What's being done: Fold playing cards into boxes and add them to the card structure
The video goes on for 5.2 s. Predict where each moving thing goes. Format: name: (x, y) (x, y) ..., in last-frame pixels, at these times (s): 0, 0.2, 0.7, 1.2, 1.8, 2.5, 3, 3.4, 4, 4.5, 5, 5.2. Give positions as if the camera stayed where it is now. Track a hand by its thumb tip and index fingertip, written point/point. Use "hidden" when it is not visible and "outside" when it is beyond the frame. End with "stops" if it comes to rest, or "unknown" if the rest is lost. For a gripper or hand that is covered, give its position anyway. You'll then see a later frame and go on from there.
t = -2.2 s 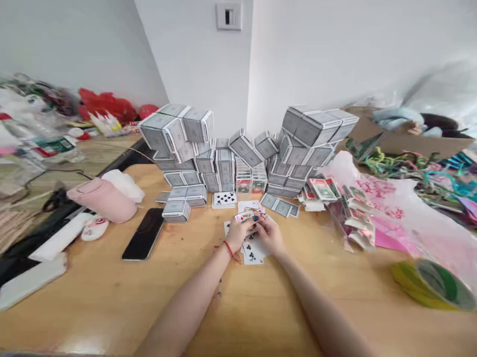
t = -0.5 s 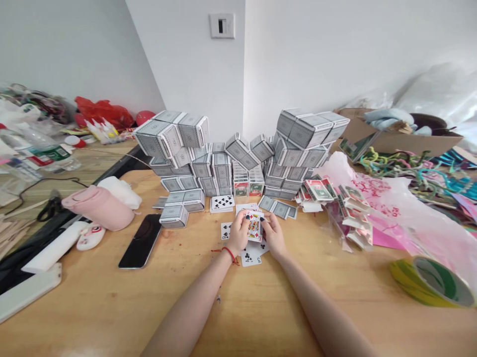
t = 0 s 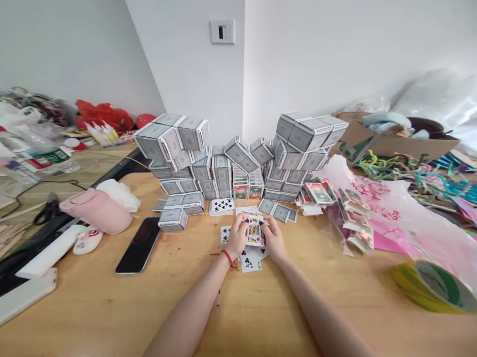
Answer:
right hand: (261, 224)/(259, 220) (261, 225)/(259, 221) (261, 226)/(262, 225) (263, 221)/(265, 226) (260, 225)/(262, 230) (258, 226)/(260, 231) (254, 227)/(256, 232) (254, 228)/(254, 230) (255, 228)/(255, 229) (260, 223)/(261, 227) (261, 223)/(262, 216) (260, 223)/(256, 222)

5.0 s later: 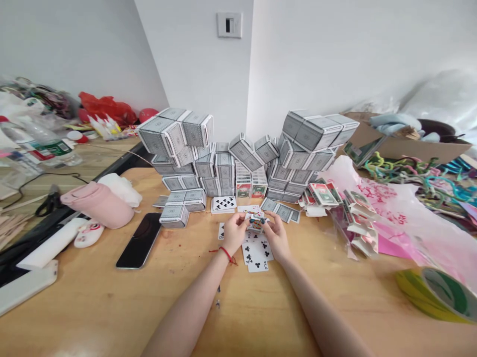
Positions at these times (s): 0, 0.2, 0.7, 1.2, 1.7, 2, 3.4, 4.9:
right hand: (264, 223)/(265, 215) (263, 223)/(259, 221) (260, 226)/(258, 225) (261, 224)/(261, 222) (259, 226)/(257, 222) (258, 227)/(258, 224) (254, 230)/(255, 232) (252, 231)/(249, 234)

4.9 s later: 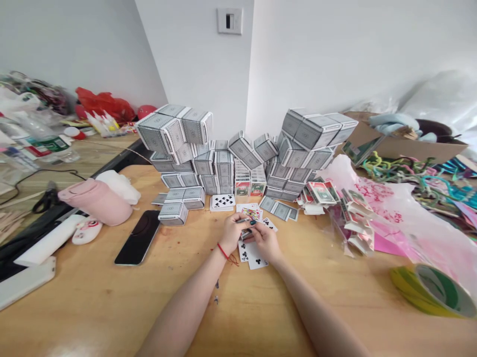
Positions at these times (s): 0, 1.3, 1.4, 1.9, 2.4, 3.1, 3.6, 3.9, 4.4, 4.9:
folded face-card piece with grey back: (247, 224) (252, 220) (253, 219) (252, 217) (252, 220) (258, 224) stops
left hand: (253, 223)/(250, 222) (245, 215)/(244, 229) (248, 216)/(247, 226) (252, 219)/(251, 216) (248, 215)/(247, 227) (255, 224)/(256, 225) (259, 232)/(257, 229) (258, 231)/(257, 230) (257, 231)/(255, 229) (256, 233)/(254, 233)
right hand: (250, 228)/(248, 231) (254, 224)/(256, 232) (255, 222)/(256, 225) (259, 224)/(256, 215) (262, 221)/(258, 214) (268, 218)/(264, 215) (266, 219)/(271, 222) (268, 218)/(268, 223) (264, 218)/(265, 221) (262, 221)/(264, 226)

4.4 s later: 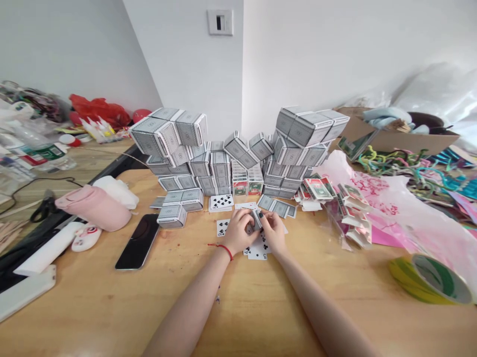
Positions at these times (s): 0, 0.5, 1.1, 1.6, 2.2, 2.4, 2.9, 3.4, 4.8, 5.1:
left hand: (256, 230)/(254, 228) (255, 232)/(253, 232) (252, 233)/(252, 235) (248, 217)/(252, 222) (252, 225)/(247, 225) (256, 229)/(249, 226) (258, 233)/(254, 210) (252, 228)/(253, 210) stops
right hand: (263, 216)/(264, 219) (260, 220)/(262, 225) (260, 222)/(261, 224) (258, 223)/(269, 214) (256, 226)/(262, 208) (260, 222)/(260, 208) (264, 223)/(260, 207) (263, 219)/(257, 214) (260, 222)/(256, 221) (258, 226)/(255, 216)

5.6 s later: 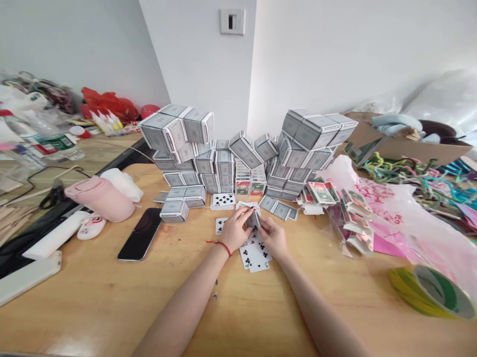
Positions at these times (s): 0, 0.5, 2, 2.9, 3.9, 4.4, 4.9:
left hand: (249, 228)/(254, 210) (251, 223)/(255, 215) (248, 216)/(251, 220) (243, 212)/(248, 217) (247, 207)/(250, 215) (251, 209)/(252, 217) (248, 210)/(246, 224)
right hand: (258, 229)/(255, 217) (256, 228)/(254, 220) (260, 218)/(258, 222) (254, 211)/(253, 219) (255, 211)/(253, 223) (260, 212)/(255, 222) (261, 212)/(257, 232)

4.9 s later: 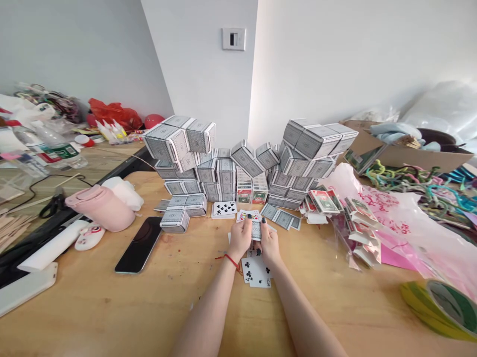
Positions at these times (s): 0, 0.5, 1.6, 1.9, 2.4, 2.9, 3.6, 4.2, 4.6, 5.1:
folded face-card piece with grey back: (256, 230) (257, 231) (254, 218) (252, 219) (253, 219) (252, 220) (256, 226) (258, 225) (261, 216) (270, 213)
left hand: (251, 220)/(248, 234) (252, 221)/(252, 233) (239, 222)/(239, 228) (240, 225)/(244, 216) (246, 229)/(250, 214) (249, 229)/(250, 214) (243, 222)/(247, 218) (243, 222)/(246, 218) (243, 223)/(247, 219) (260, 237)/(255, 224)
right hand: (264, 221)/(260, 243) (265, 220)/(263, 239) (269, 224)/(267, 221) (255, 230)/(257, 218) (261, 227)/(262, 223) (260, 229)/(258, 213) (252, 231)/(256, 215) (252, 231)/(260, 216) (263, 222)/(259, 222) (279, 218)/(277, 218)

